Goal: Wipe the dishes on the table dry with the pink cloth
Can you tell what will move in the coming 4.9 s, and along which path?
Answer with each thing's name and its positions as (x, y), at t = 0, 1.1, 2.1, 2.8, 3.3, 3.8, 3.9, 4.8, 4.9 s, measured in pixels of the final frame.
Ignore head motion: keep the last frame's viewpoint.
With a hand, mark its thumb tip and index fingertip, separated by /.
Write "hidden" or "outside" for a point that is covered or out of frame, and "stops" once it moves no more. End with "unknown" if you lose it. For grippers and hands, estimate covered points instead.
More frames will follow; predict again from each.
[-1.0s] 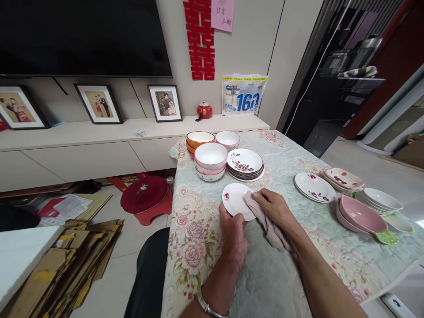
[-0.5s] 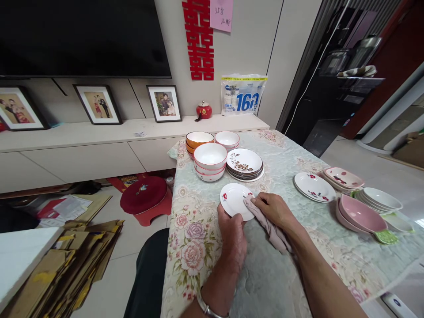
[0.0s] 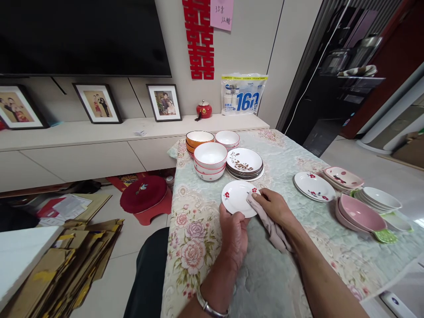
small white plate with red flowers: (240, 199) (254, 202) (256, 215) stops
pink cloth: (270, 225) (283, 225) (267, 220) (266, 224) (267, 227) (269, 228) (269, 230) (270, 232) (269, 227)
left hand: (246, 216)/(233, 196) (247, 218)/(259, 200) (260, 209)/(255, 202) (258, 210)/(251, 199) (259, 211)/(251, 200) (260, 213)/(252, 202) (260, 212)/(252, 200) (262, 212)/(251, 198) (262, 215)/(253, 200)
right hand: (254, 194)/(256, 200) (263, 186)/(260, 195) (254, 193)/(255, 197) (252, 201)/(251, 203) (252, 198)/(251, 200) (256, 195)/(255, 196) (251, 197)/(250, 199) (247, 198)/(246, 203) (253, 193)/(254, 197)

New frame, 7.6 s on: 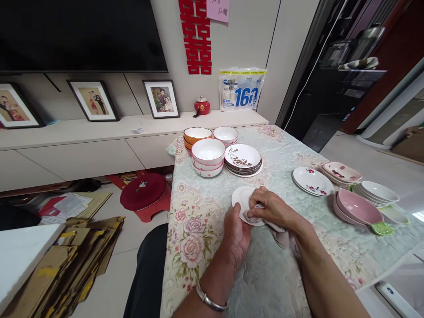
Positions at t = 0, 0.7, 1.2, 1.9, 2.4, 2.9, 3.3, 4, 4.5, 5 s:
small white plate with red flowers: (248, 205) (247, 204) (254, 209) (260, 218) (260, 218) (257, 217) (256, 215) (257, 214) (256, 212) (255, 206)
pink cloth: (278, 231) (278, 232) (282, 225) (279, 229) (283, 232) (282, 229) (280, 236) (282, 233) (279, 226) (279, 221)
left hand: (242, 202)/(245, 198) (242, 202)/(246, 197) (244, 202)/(247, 197) (256, 205)/(257, 202) (256, 206)/(257, 201) (253, 205)/(255, 199) (252, 204)/(254, 200) (253, 205)/(254, 199) (259, 208)/(253, 198) (257, 210)/(253, 198)
right hand: (246, 213)/(254, 212) (247, 215)/(253, 215) (264, 194)/(261, 194) (257, 191)/(255, 194) (261, 190)/(259, 194) (261, 197)/(254, 190) (254, 201)/(249, 202) (257, 201)/(254, 202) (260, 194)/(259, 194) (266, 186)/(265, 189)

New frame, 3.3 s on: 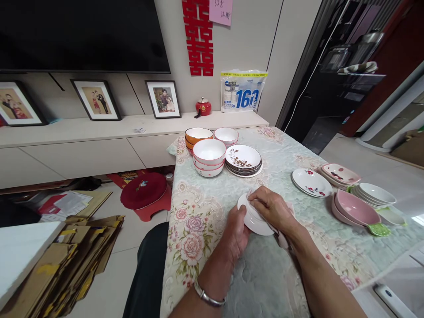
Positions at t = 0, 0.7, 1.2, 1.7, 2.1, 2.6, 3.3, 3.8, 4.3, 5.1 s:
small white plate with red flowers: (256, 215) (256, 214) (256, 211) (255, 206) (255, 201) (255, 197) (263, 201) (258, 204) (252, 201) (256, 210)
pink cloth: (279, 235) (281, 232) (278, 226) (277, 221) (277, 221) (279, 222) (282, 223) (285, 232) (285, 232) (273, 215)
left hand: (252, 203)/(253, 199) (253, 204)/(254, 199) (259, 207)/(252, 197) (257, 209)/(253, 198) (256, 209)/(254, 200) (256, 209)/(255, 205) (256, 217)/(268, 214) (251, 216)/(260, 211) (240, 207)/(231, 192) (250, 218)/(243, 193)
right hand: (254, 200)/(249, 202) (257, 201)/(254, 201) (260, 193)/(259, 194) (266, 186)/(264, 189) (267, 185)/(264, 189) (266, 185)/(262, 188) (274, 182)/(262, 185) (268, 198)/(262, 195) (266, 198)/(260, 188) (268, 185)/(267, 184)

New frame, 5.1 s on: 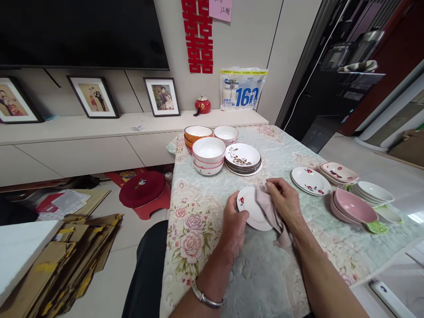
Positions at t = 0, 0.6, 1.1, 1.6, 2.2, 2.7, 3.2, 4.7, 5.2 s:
small white plate with red flowers: (256, 208) (254, 210) (252, 208) (237, 195) (251, 192) (288, 169) (294, 173) (306, 179) (309, 178)
pink cloth: (272, 213) (270, 233) (265, 224) (269, 226) (274, 225) stops
left hand: (249, 216)/(242, 191) (249, 216)/(250, 199) (248, 216)/(249, 200) (235, 208)/(231, 192) (247, 203)/(241, 186) (259, 209)/(254, 198) (261, 214)/(258, 203) stops
right hand: (267, 183)/(266, 182) (248, 203)/(244, 204) (250, 198)/(249, 200) (254, 194)/(258, 209) (261, 188)/(256, 191) (297, 173)/(294, 179) (297, 178)/(298, 183) (300, 185)/(302, 184) (305, 185)/(305, 184)

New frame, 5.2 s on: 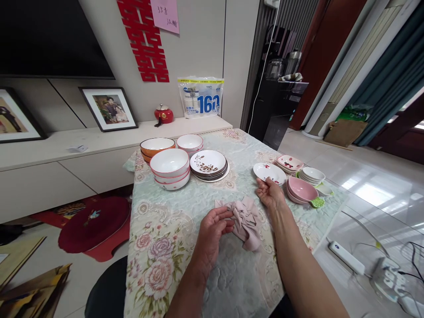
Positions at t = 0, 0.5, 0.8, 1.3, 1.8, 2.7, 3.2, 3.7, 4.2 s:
pink cloth: (245, 222) (245, 222) (245, 222) (245, 222) (245, 222) (245, 222) (245, 222) (246, 225) (231, 196)
white bowl with pink rim: (170, 163) (170, 163) (170, 163) (170, 163) (170, 163) (174, 159) (205, 185) (199, 197) (204, 199)
left hand: (229, 220)/(229, 209) (231, 219)/(230, 209) (230, 220)/(229, 209) (228, 223)/(229, 210) (228, 223)/(228, 210) (224, 225)/(230, 210) (179, 201)/(191, 195) (191, 200)/(189, 196) (201, 202)/(189, 197)
right hand: (266, 179)/(265, 179) (265, 177)/(263, 177) (262, 178)/(261, 176) (232, 178)/(235, 182) (218, 160)/(222, 166) (187, 164)/(185, 163) (216, 187)/(211, 182) (225, 211)/(217, 201) (231, 180)/(232, 177)

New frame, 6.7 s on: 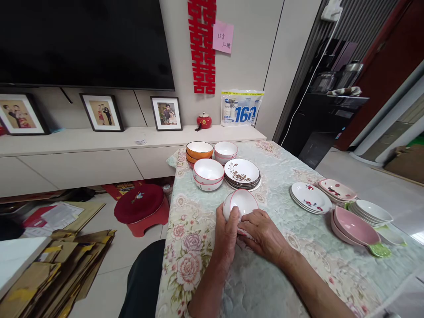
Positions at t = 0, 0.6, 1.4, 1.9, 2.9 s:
pink cloth: (244, 237) (246, 237) (249, 237) (245, 238) (235, 201)

